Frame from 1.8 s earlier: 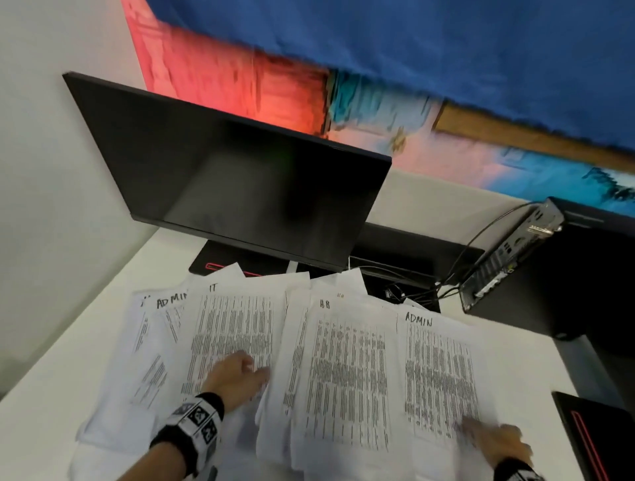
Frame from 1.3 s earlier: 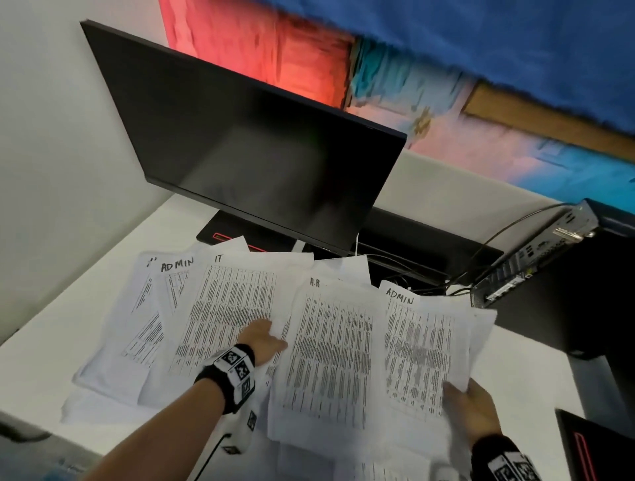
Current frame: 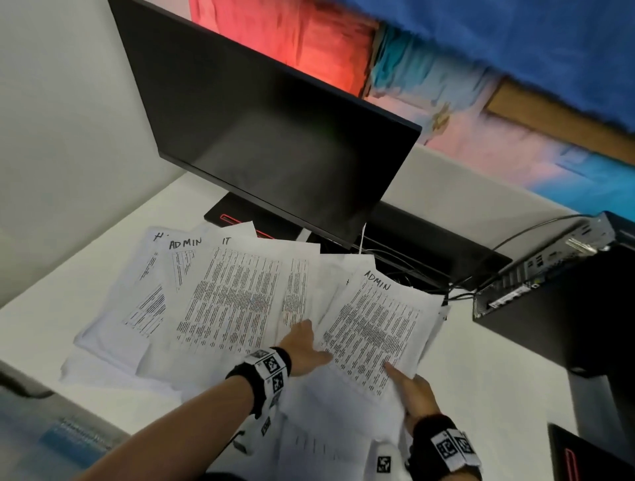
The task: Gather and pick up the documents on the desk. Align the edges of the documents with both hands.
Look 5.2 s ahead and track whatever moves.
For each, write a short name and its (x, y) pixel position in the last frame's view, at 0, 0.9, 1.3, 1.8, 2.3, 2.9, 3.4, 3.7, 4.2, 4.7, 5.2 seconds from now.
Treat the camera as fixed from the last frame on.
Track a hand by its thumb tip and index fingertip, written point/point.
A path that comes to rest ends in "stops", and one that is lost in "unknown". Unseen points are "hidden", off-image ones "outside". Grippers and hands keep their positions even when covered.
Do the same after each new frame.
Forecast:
stack of printed documents: (362, 342) (354, 351) (333, 346) (329, 353) (306, 350) (283, 351) (238, 327) (288, 338) (310, 369) (325, 279) (285, 263)
left hand: (333, 354)/(306, 324) (221, 298)/(164, 293) (252, 309)/(241, 296) (178, 252)/(165, 239) (273, 322)/(266, 305) (164, 300)/(125, 291) (157, 249)/(169, 217) (260, 315)/(262, 295) (282, 340)/(271, 321) (300, 276)/(293, 237) (261, 241)/(225, 200)
right hand: (380, 369)/(384, 370) (394, 372)/(413, 370) (371, 378)/(378, 373) (372, 377)/(378, 375) (372, 344)/(366, 366) (343, 360)/(359, 370) (348, 354)/(354, 362) (390, 338)/(369, 351) (347, 371)/(360, 371) (376, 334)/(389, 292) (350, 286)/(363, 264)

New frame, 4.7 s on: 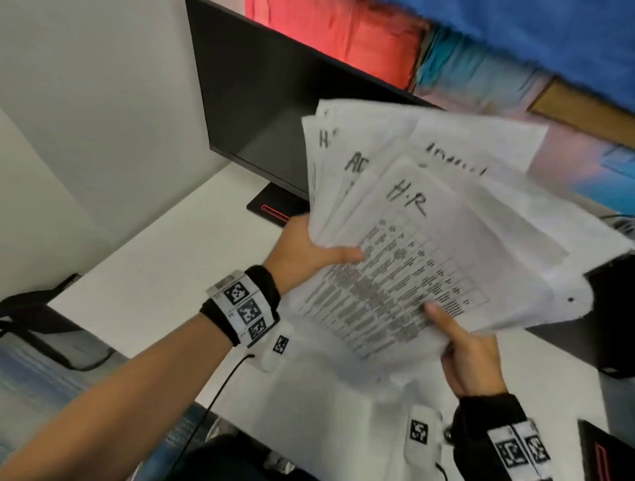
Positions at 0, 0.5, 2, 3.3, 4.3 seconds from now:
stack of printed documents: (412, 253) (364, 244) (369, 276) (363, 259) (364, 266)
left hand: (361, 258)/(351, 224) (321, 226)/(288, 188) (299, 229)/(306, 215) (329, 181)/(316, 192) (307, 194)/(305, 211)
right hand: (428, 314)/(438, 278) (399, 271)/(410, 253) (422, 306)/(423, 284) (417, 290)/(437, 260) (407, 308)/(417, 298)

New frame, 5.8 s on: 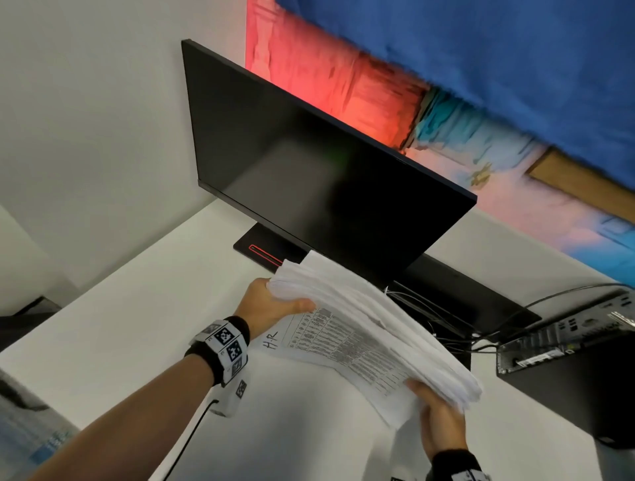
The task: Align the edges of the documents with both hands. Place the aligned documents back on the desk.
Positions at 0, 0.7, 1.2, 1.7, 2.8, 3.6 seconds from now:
stack of printed documents: (362, 337) (347, 319) (350, 313) (355, 316) (325, 292) (189, 297)
left hand: (314, 304)/(304, 290) (293, 250)/(283, 258) (304, 270)/(288, 255) (307, 292)/(287, 264) (314, 231)/(299, 219) (138, 293)/(136, 294)
right hand: (406, 385)/(417, 362) (409, 363)/(452, 331) (420, 340)/(451, 319) (404, 355)/(418, 336) (373, 323)/(369, 307) (240, 333)/(242, 332)

